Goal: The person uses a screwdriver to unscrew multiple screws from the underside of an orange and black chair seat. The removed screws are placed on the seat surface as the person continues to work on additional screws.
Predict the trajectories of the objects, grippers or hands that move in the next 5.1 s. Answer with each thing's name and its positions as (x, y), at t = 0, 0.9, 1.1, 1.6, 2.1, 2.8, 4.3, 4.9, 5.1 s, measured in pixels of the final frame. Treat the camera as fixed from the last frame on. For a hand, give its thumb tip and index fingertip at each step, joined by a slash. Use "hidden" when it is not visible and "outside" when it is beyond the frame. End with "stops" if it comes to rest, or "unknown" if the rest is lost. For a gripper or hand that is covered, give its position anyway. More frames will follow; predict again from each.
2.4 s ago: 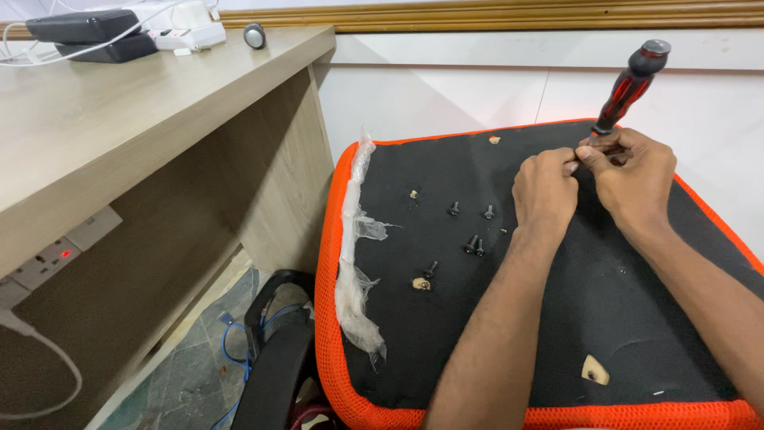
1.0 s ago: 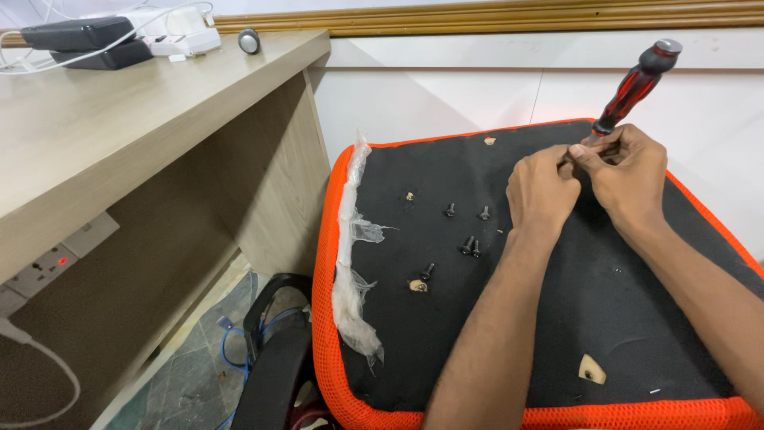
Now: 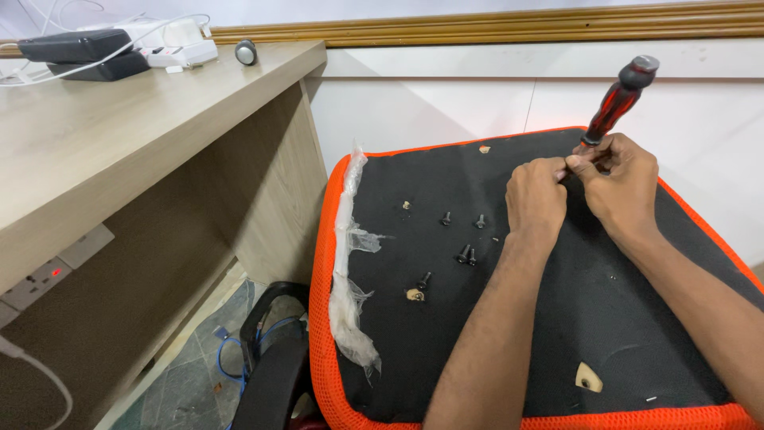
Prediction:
red and black screwdriver: (611, 111) (612, 108) (625, 110) (704, 134) (749, 151) outside outside outside outside
left hand: (557, 169)/(564, 171) (561, 176)/(562, 180) (566, 179)/(566, 179) (555, 182)/(550, 163) (588, 226)/(559, 178) (584, 211)/(559, 202) (531, 164)/(537, 157) (553, 167)/(564, 165) (568, 168)/(573, 164)
right hand: (572, 154)/(579, 152) (574, 154)/(580, 150) (583, 152)/(588, 151) (642, 147)/(651, 155) (693, 155)/(696, 169) (700, 151)/(704, 161) (754, 162)/outside outside outside

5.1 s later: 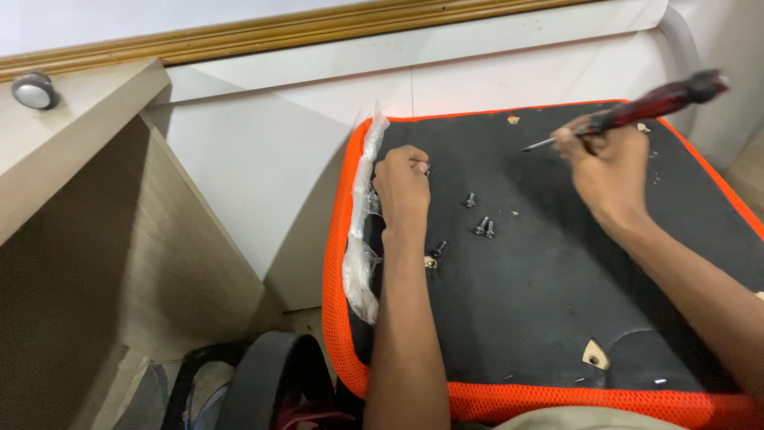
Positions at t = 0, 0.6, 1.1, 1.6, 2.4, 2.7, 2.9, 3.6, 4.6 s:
red and black screwdriver: (635, 111) (531, 95) (518, 94) (490, 88) (499, 91) (500, 90) (504, 88) (518, 83) (519, 86)
black screw: hidden (464, 163) (468, 163) (470, 167) hidden hidden hidden hidden (491, 152)
left hand: (420, 162)/(423, 158) (455, 171)/(456, 151) (457, 173)/(461, 157) (468, 175)/(463, 165) (488, 163)/(485, 157) (489, 158)/(488, 156) (488, 161)/(488, 154) (487, 166)/(483, 165) (484, 166)/(482, 160)
right hand: (558, 133)/(563, 139) (486, 132)/(497, 136) (481, 134)/(493, 135) (464, 138)/(481, 132) (481, 135)/(493, 134) (483, 134)/(496, 134) (483, 136)/(497, 134) (495, 134)/(494, 130) (489, 134)/(504, 132)

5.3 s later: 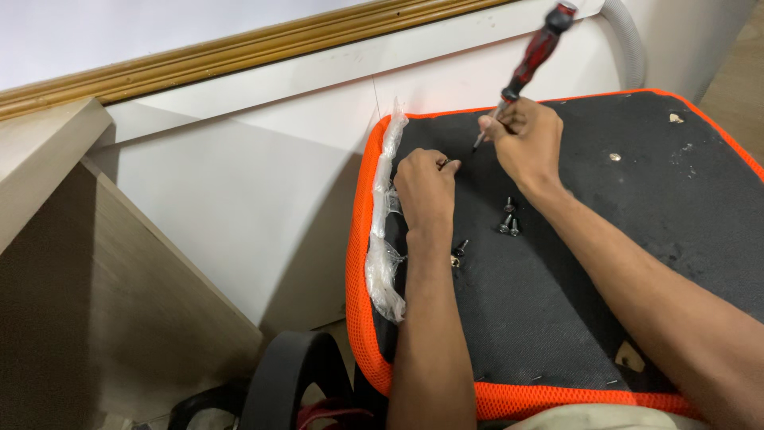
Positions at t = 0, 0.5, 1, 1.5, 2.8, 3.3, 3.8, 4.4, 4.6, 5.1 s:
red and black screwdriver: (525, 72) (538, 76) (537, 78) (536, 81) (464, 87) (453, 88) (456, 84) (456, 90) (446, 91) (446, 89)
left hand: (453, 164)/(442, 165) (444, 170)/(445, 152) (441, 171)/(450, 149) (445, 167)/(447, 150) (446, 170)/(447, 154) (438, 156)/(444, 152) (449, 149)/(445, 148) (444, 150)/(444, 148) (448, 157)/(442, 152) (443, 150)/(443, 145)
right hand: (482, 119)/(492, 123) (488, 119)/(495, 123) (486, 120)/(494, 125) (483, 123)/(491, 125) (445, 137)/(453, 136) (443, 136)/(439, 133) (445, 137)/(449, 131) (444, 138)/(445, 133) (439, 141)/(444, 137) (444, 134)/(442, 132)

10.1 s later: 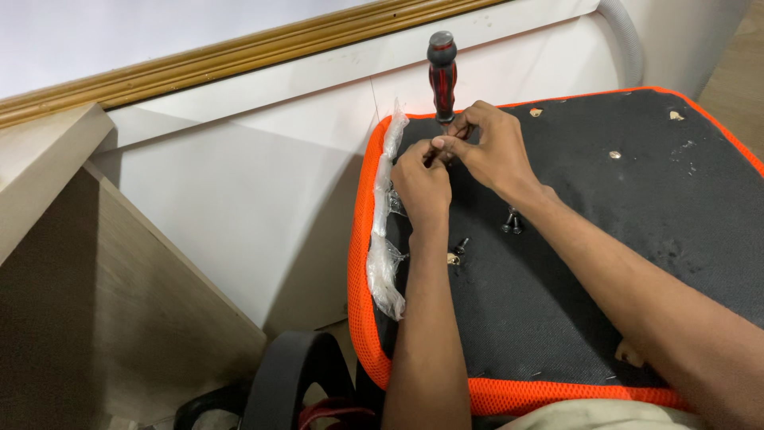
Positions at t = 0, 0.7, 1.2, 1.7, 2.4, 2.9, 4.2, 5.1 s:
red and black screwdriver: (444, 94) (456, 85) (445, 97) (452, 97) (450, 101) (457, 93) stops
left hand: (437, 154)/(440, 143) (448, 147)/(453, 145) (449, 146)/(447, 138) (451, 147)/(453, 141) (452, 146)/(451, 144) (456, 146)/(458, 142) stops
right hand: (438, 141)/(452, 135) (452, 129)/(450, 134) (445, 143)/(456, 137) (452, 137)/(451, 135) (447, 145)/(461, 137) (456, 138)/(452, 133) stops

